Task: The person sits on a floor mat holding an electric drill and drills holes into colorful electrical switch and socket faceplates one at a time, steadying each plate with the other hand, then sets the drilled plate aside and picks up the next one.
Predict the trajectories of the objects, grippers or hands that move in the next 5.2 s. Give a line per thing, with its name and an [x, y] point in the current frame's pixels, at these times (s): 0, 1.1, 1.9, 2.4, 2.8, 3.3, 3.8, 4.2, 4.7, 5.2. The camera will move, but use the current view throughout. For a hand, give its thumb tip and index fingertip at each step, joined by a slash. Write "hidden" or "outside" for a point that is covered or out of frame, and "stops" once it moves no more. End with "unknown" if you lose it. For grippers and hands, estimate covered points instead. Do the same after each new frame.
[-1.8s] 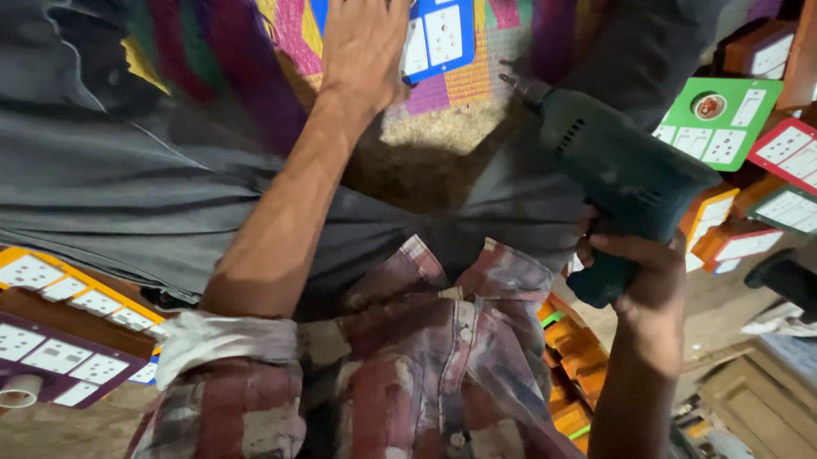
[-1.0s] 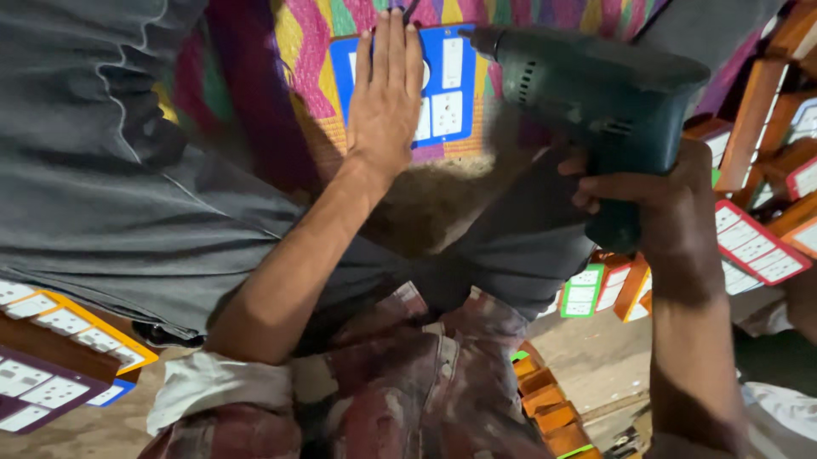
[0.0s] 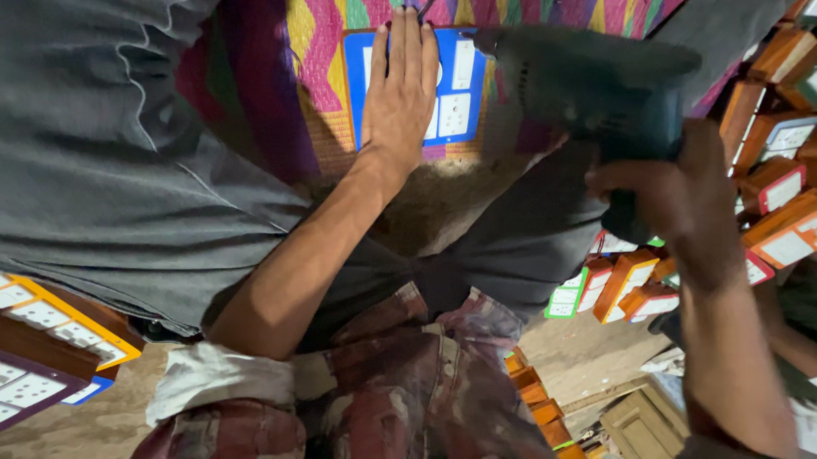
dark teal electric drill: [603, 92] [611, 125] [563, 212] [559, 209] [562, 209] [561, 208] [544, 201] [526, 205] [534, 209] [582, 178]
blue switchboard with bulb holder: [414, 89] [415, 85] [471, 79] stops
left hand: [411, 90]/[425, 22] [366, 95]/[380, 7] [414, 143]/[414, 59] [416, 144]/[416, 64] [416, 146]/[414, 63] [416, 145]/[414, 61] [412, 141]/[414, 74] [414, 140]/[417, 66] [417, 144]/[417, 51] [417, 144]/[401, 31]
right hand: [604, 172]/[608, 156] [614, 182]/[596, 153] [560, 279]/[553, 259] [554, 278]/[545, 248] [555, 276]/[546, 248] [555, 275]/[546, 246] [542, 273]/[540, 264] [531, 271]/[538, 269] [538, 276]/[534, 265] [583, 257]/[574, 219]

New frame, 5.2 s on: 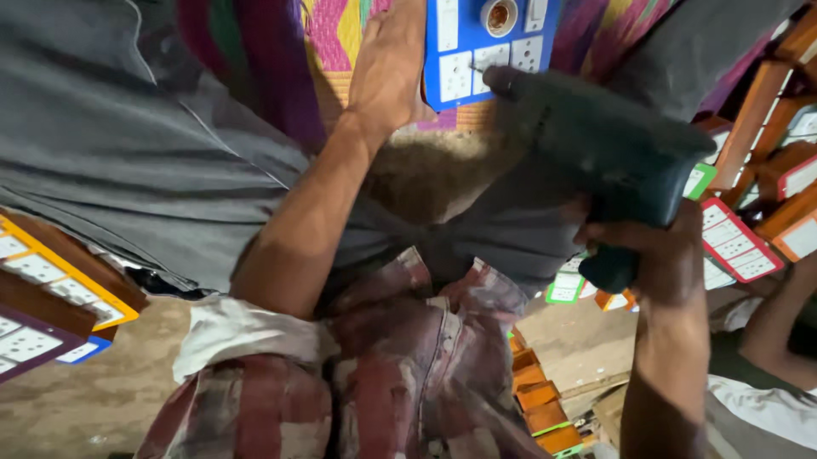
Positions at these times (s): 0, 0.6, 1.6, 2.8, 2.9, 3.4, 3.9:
dark teal electric drill: [606, 147] [620, 59] [616, 47] [611, 17] [616, 4] outside [593, 72]
left hand: [429, 111]/outside [432, 113]/outside [428, 117]/outside [420, 87]/outside [419, 80]/outside [414, 91]/outside [417, 97]/outside
right hand: [602, 230]/[594, 191] [602, 148]/[590, 111] [601, 143]/[589, 107] [615, 120]/[638, 91] [622, 102]/[636, 79] [627, 73]/[646, 69] [586, 144]/[570, 119]

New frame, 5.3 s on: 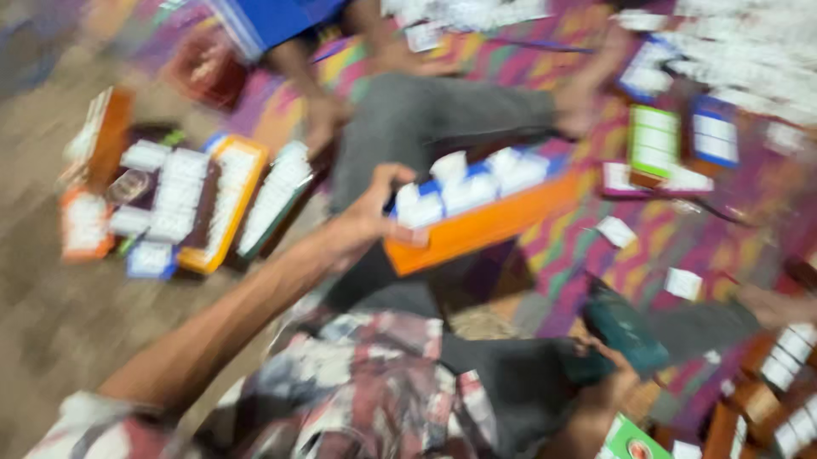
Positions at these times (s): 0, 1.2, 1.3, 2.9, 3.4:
dark teal electric drill: [619, 334] [607, 344] [609, 345] [570, 312] [599, 346]
blue switchboard with bulb holder: [475, 207] [308, 226] [226, 225] stops
green switchboard with bulb holder: [634, 442] [634, 442] [634, 442] outside [583, 271]
left hand: [420, 242]/[413, 182] [625, 159]/[644, 98] unknown
right hand: [604, 341]/[601, 328] [580, 351]/[579, 346] [578, 350]/[578, 346] [535, 325]/[540, 332] [566, 348]/[566, 341]

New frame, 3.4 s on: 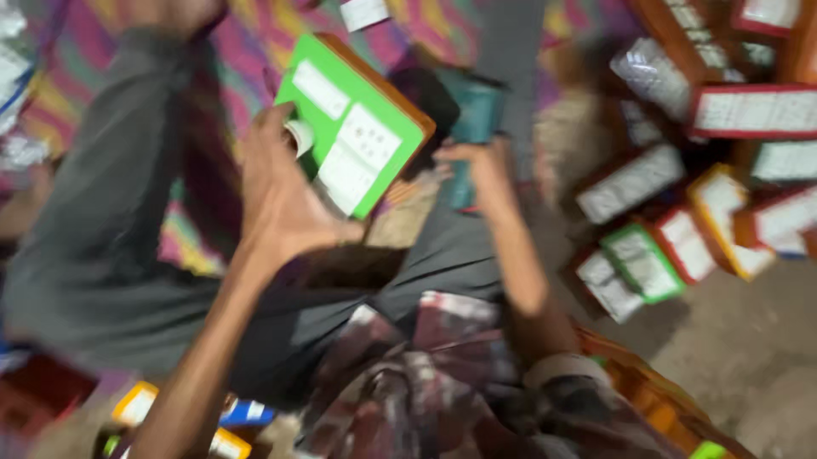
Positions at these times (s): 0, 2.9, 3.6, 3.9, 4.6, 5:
dark teal electric drill: [470, 112] [436, 188] [414, 191] [418, 181] [440, 135] [412, 124]
green switchboard with bulb holder: [351, 125] hidden hidden [331, 164] [345, 181] [345, 182]
right hand: [455, 152]/[450, 143] [466, 240]/[470, 218] [443, 235]/[456, 219] [450, 230]/[452, 219] [459, 192]/[457, 172] [433, 179]/[426, 157]

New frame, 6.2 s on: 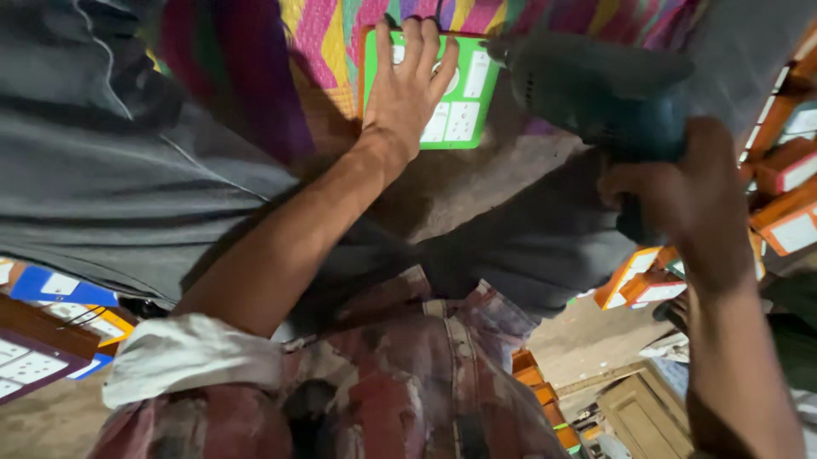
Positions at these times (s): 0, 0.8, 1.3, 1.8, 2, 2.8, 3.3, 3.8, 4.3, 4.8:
dark teal electric drill: [610, 96] [608, 227] [561, 207] [564, 209] [565, 210] [542, 208] [602, 199] [588, 133] [587, 118] [583, 110]
green switchboard with bulb holder: [429, 89] [492, 71] stops
left hand: [402, 114]/[450, 36] [421, 130]/[440, 26] [425, 129]/[443, 51] [425, 133]/[439, 41] [426, 137]/[437, 43] [427, 131]/[440, 42] [422, 127]/[428, 17] [445, 147]/[424, 32] [446, 142]/[426, 29] [439, 143]/[423, 29]
right hand: [612, 183]/[631, 167] [594, 295]/[596, 255] [554, 282]/[549, 261] [558, 281]/[549, 258] [558, 281]/[550, 260] [540, 280]/[548, 258] [584, 278]/[583, 236] [574, 222]/[565, 189] [574, 209]/[567, 177] [584, 196]/[584, 182]

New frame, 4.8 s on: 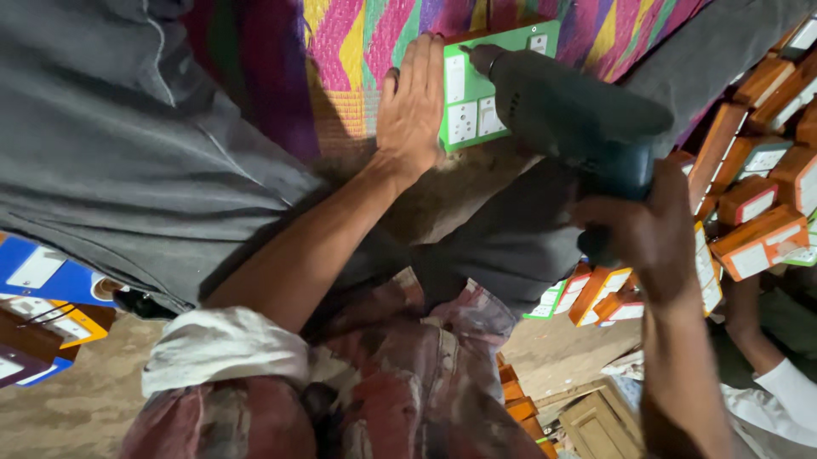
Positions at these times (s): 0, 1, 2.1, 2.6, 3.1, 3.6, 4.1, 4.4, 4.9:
dark teal electric drill: [587, 125] [581, 169] [636, 101] [641, 98] [608, 137] [584, 119] [565, 114] [551, 102] [592, 136]
green switchboard with bulb holder: [498, 84] [481, 84] [328, 101] outside outside hidden hidden hidden hidden
long red socket board: [645, 230] [645, 230] [645, 230] [645, 230] [645, 230] [645, 230] [608, 216] [645, 298] [361, 0]
left hand: [436, 151]/[432, 38] [445, 154]/[432, 37] [297, 310]/[299, 183] [17, 368]/outside [6, 292]/outside [595, 272]/[641, 241] [558, 223]/[614, 189] [572, 302]/[642, 258] [371, 60]/outside
right hand: [584, 207]/[584, 193] [563, 227]/[559, 209] [617, 123]/[608, 109] [631, 120]/[623, 101] [583, 159]/[570, 154] [538, 149]/[539, 163] [520, 157]/[524, 162] [519, 142]/[514, 151] [560, 158]/[561, 154]

